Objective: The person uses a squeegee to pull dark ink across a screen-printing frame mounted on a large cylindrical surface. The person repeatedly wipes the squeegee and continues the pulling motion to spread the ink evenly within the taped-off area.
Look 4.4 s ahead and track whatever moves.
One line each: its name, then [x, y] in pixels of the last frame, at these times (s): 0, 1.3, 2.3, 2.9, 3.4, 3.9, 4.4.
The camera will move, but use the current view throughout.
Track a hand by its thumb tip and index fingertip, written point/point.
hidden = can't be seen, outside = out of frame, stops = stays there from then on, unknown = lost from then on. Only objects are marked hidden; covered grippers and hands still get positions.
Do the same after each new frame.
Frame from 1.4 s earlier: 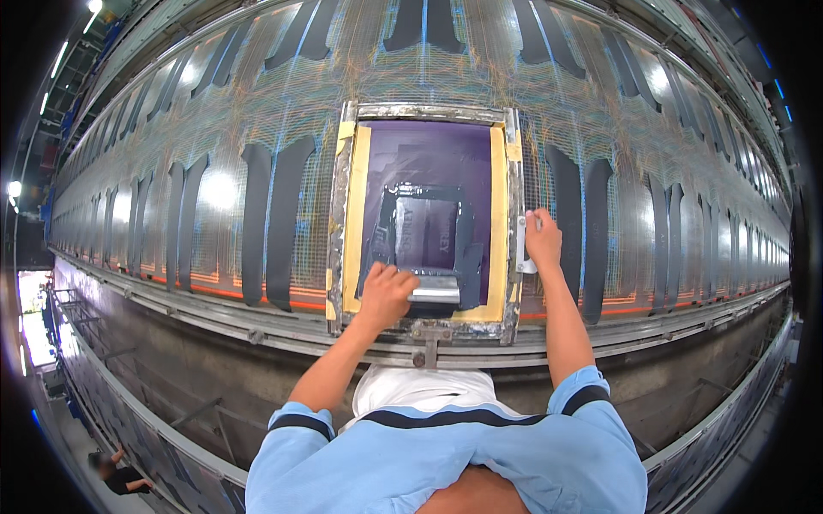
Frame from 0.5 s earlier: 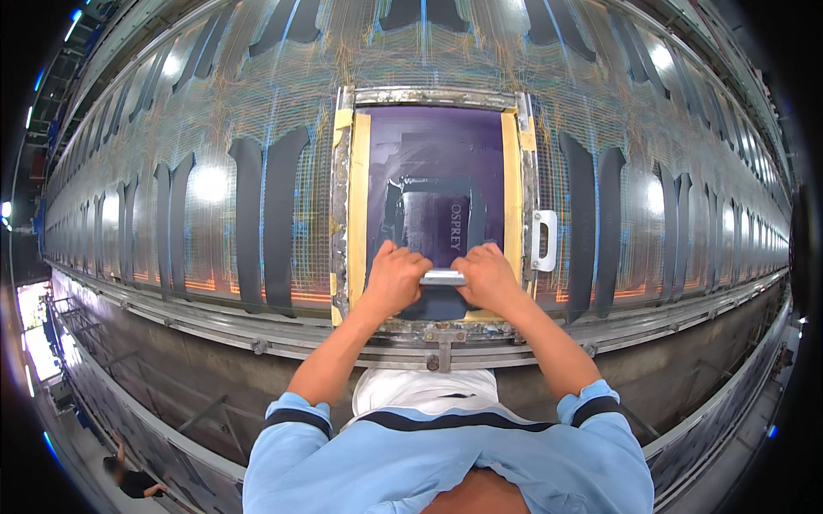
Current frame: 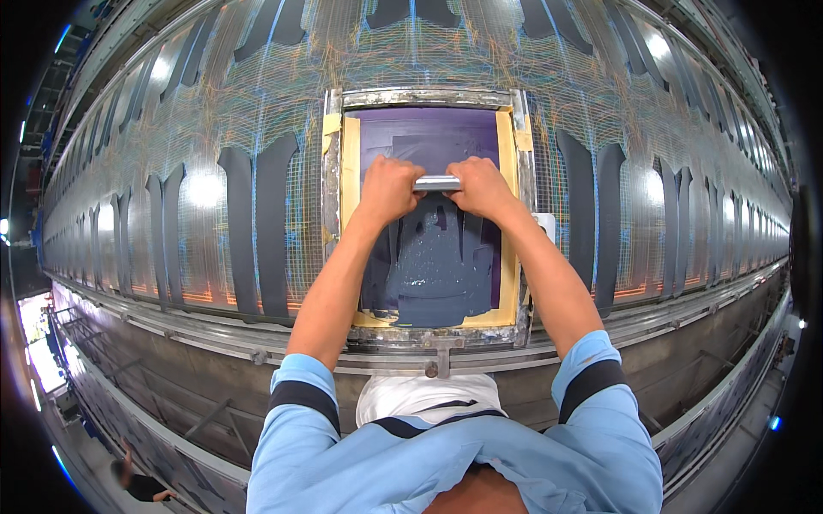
metal-handled squeegee: [436, 184] [280, 284] [266, 199] [270, 198] [275, 282] [280, 288] [192, 276]
screen-printing frame with purple mesh: [428, 216] [277, 227] [266, 222] [266, 222] [266, 222] [296, 220] [204, 223]
left hand: [419, 197]/[416, 188] [265, 289]/[268, 281] [259, 212]/[257, 207] [259, 209]/[258, 202] [262, 277]/[263, 273] [263, 291]/[266, 282] [186, 281]/[185, 275]
right hand: [450, 195]/[452, 187] [372, 201]/[383, 205] [276, 214]/[279, 199] [280, 209]/[284, 199] [286, 284]/[282, 271] [380, 202]/[389, 209] [242, 211]/[251, 216]

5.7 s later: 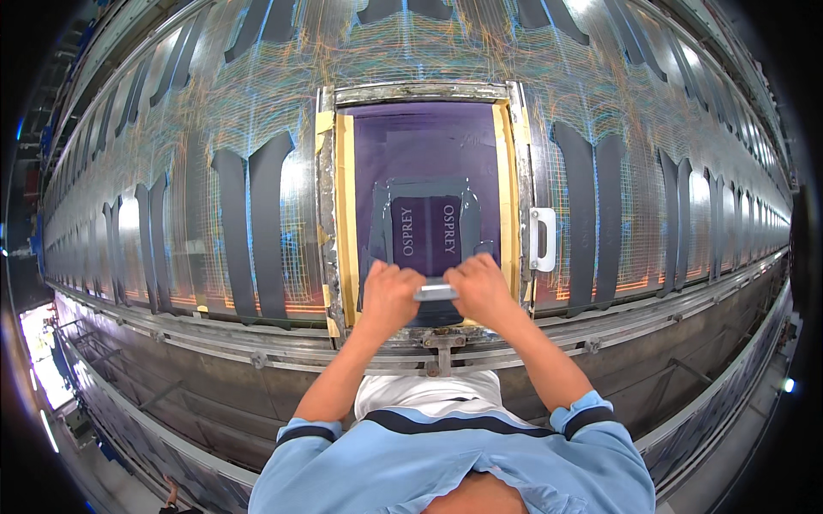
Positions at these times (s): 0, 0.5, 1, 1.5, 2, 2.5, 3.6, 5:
metal-handled squeegee: [435, 292] [433, 185] [448, 285] [429, 291] [275, 302] [268, 245] [265, 194] [172, 277]
screen-printing frame with purple mesh: [426, 208] [426, 208] [426, 208] [413, 206] [274, 216] [272, 222] [272, 222] [170, 234]
left hand: [413, 284]/[420, 279] [416, 189]/[415, 186] [425, 293]/[428, 281] [391, 299]/[404, 285] [259, 309]/[259, 299] [248, 251]/[252, 244] [254, 203]/[251, 198] [169, 284]/[165, 276]
right hand: [457, 282]/[454, 273] [445, 192]/[452, 182] [473, 263]/[484, 240] [533, 191]/[535, 202] [356, 201]/[365, 207] [327, 204]/[339, 196] [275, 202]/[279, 193] [204, 217]/[212, 218]

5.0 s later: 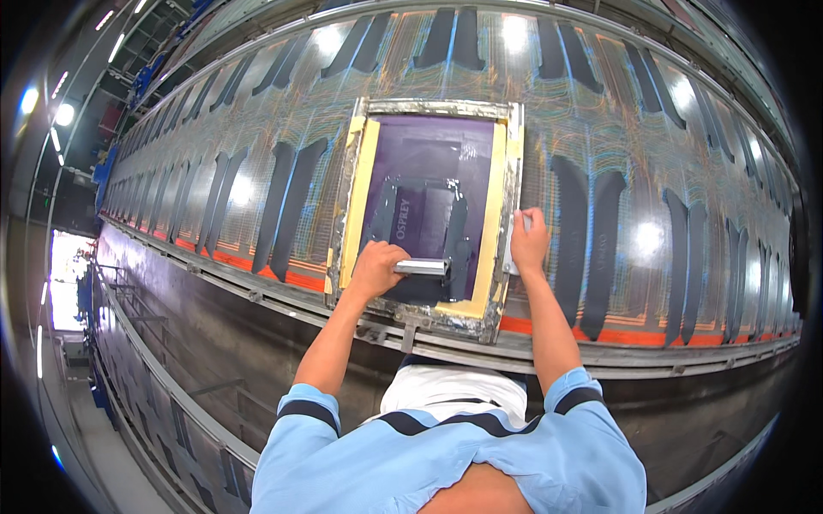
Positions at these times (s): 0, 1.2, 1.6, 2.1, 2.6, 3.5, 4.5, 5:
metal-handled squeegee: [419, 267] [412, 224] [418, 210] [418, 228] [412, 275] [280, 272] [279, 252] [298, 185]
screen-printing frame with purple mesh: [427, 213] [411, 215] [411, 215] [411, 215] [421, 219] [300, 204] [293, 202] [293, 202]
left hand: [405, 274]/[408, 263] [396, 226]/[399, 221] [399, 213]/[401, 210] [398, 232]/[400, 226] [387, 277]/[396, 265] [267, 273]/[271, 264] [273, 250]/[276, 243] [291, 187]/[289, 184]
right hand: [520, 211]/[525, 215] [426, 234]/[428, 225] [430, 223]/[433, 213] [427, 240]/[430, 229] [512, 217]/[521, 221] [360, 194]/[368, 199] [293, 251]/[290, 243] [307, 190]/[310, 183]

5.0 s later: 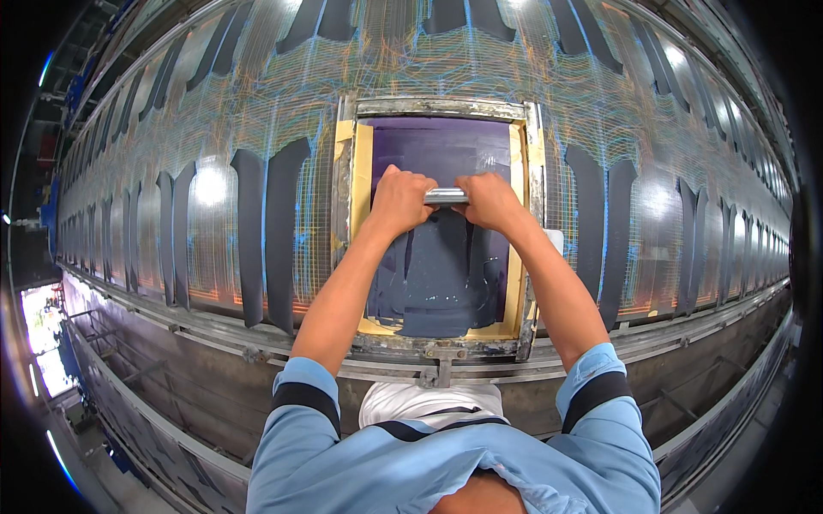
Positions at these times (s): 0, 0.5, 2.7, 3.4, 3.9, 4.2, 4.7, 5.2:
metal-handled squeegee: [445, 197] [449, 293] [274, 273] [281, 233] [281, 285] [257, 288] [180, 286] [183, 234]
screen-printing frame with purple mesh: [438, 225] [438, 225] [438, 225] [438, 225] [299, 220] [275, 220] [193, 221] [190, 224]
left hand: [432, 201]/[429, 196] [425, 298]/[431, 289] [260, 269]/[261, 266] [267, 238]/[267, 233] [264, 289]/[266, 276] [242, 292]/[244, 280] [174, 291]/[170, 283] [175, 240]/[174, 233]
right hand: [459, 203]/[465, 194] [470, 280]/[480, 255] [288, 273]/[286, 266] [294, 238]/[292, 229] [383, 206]/[395, 210] [354, 201]/[366, 209] [228, 211]/[236, 214] [197, 210]/[203, 200]

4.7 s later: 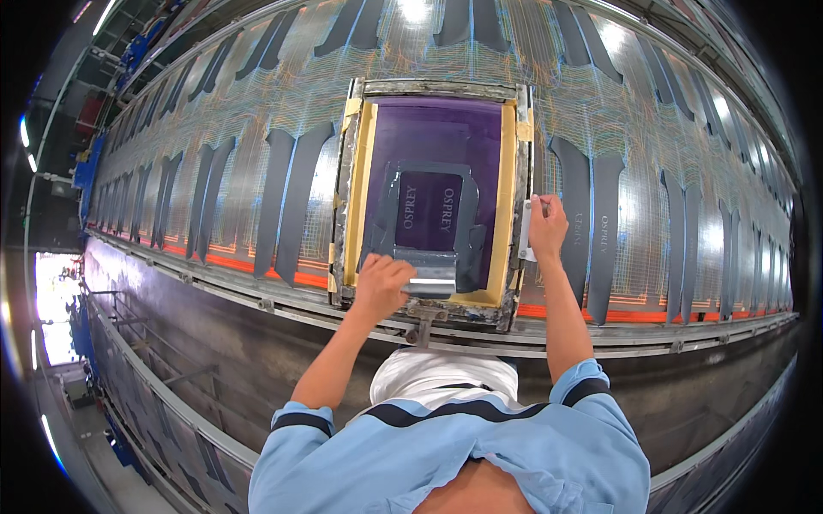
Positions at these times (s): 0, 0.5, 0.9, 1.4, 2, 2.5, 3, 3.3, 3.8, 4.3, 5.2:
metal-handled squeegee: [428, 280] [437, 211] [434, 192] [436, 184] [431, 264] [428, 266] [288, 244] [288, 274] [289, 176] [287, 237] [292, 246]
screen-printing frame with purple mesh: [432, 199] [430, 203] [430, 203] [430, 203] [430, 203] [443, 208] [307, 192] [313, 197] [294, 194] stops
left hand: [402, 287]/[411, 275] [411, 217]/[418, 207] [417, 193]/[421, 190] [417, 186]/[419, 183] [408, 269]/[414, 260] [401, 271]/[411, 258] [272, 250]/[276, 239] [273, 277]/[277, 265] [283, 186]/[278, 180] [274, 238]/[276, 235] [279, 250]/[281, 239]
right hand: [535, 198]/[537, 204] [500, 185]/[509, 177] [447, 204]/[447, 191] [449, 194]/[452, 186] [435, 275]/[435, 252] [541, 196]/[547, 201] [370, 182]/[377, 187] [374, 182]/[383, 185] [286, 180]/[296, 169] [300, 246]/[296, 236] [314, 198]/[330, 186]

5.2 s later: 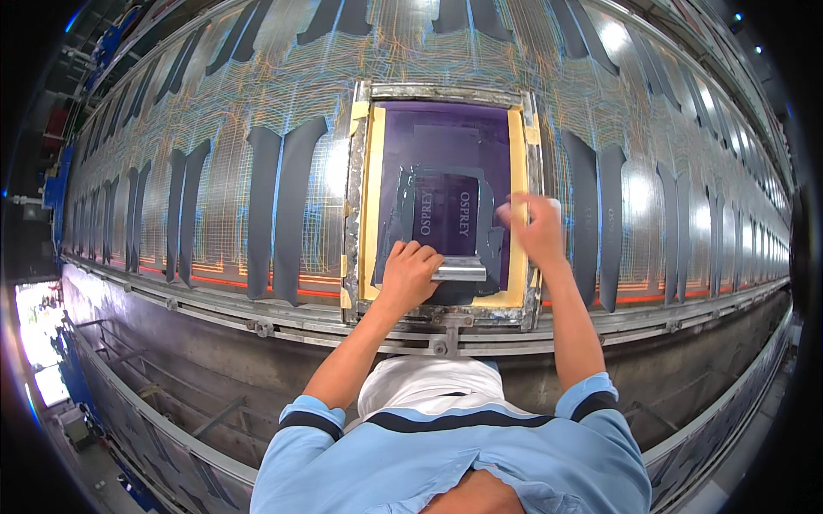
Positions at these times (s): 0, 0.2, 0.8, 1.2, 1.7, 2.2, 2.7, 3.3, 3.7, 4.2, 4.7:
metal-handled squeegee: [458, 270] [459, 271] [310, 255] [291, 290] [286, 182] [288, 261] [296, 176] [299, 261] [244, 253] [195, 273] [199, 196]
screen-printing frame with purple mesh: [444, 203] [444, 201] [317, 197] [303, 200] [284, 197] [284, 197] [284, 197] [297, 201] [233, 193] [195, 205] [196, 204]
left hand: [432, 276]/[440, 262] [430, 279]/[440, 263] [298, 264]/[299, 253] [273, 296]/[278, 282] [274, 193]/[275, 184] [274, 265]/[278, 253] [287, 186]/[286, 176] [283, 268]/[284, 254] [231, 259]/[233, 247] [188, 278]/[186, 267] [194, 200]/[192, 197]
right hand: [503, 213]/[515, 198] [546, 196]/[552, 199] [409, 182]/[417, 186] [385, 183]/[394, 187] [285, 188]/[296, 176] [300, 267]/[298, 258] [306, 184]/[309, 175] [397, 184]/[406, 189] [313, 179]/[322, 185] [250, 191]/[258, 194] [275, 243]/[285, 234]

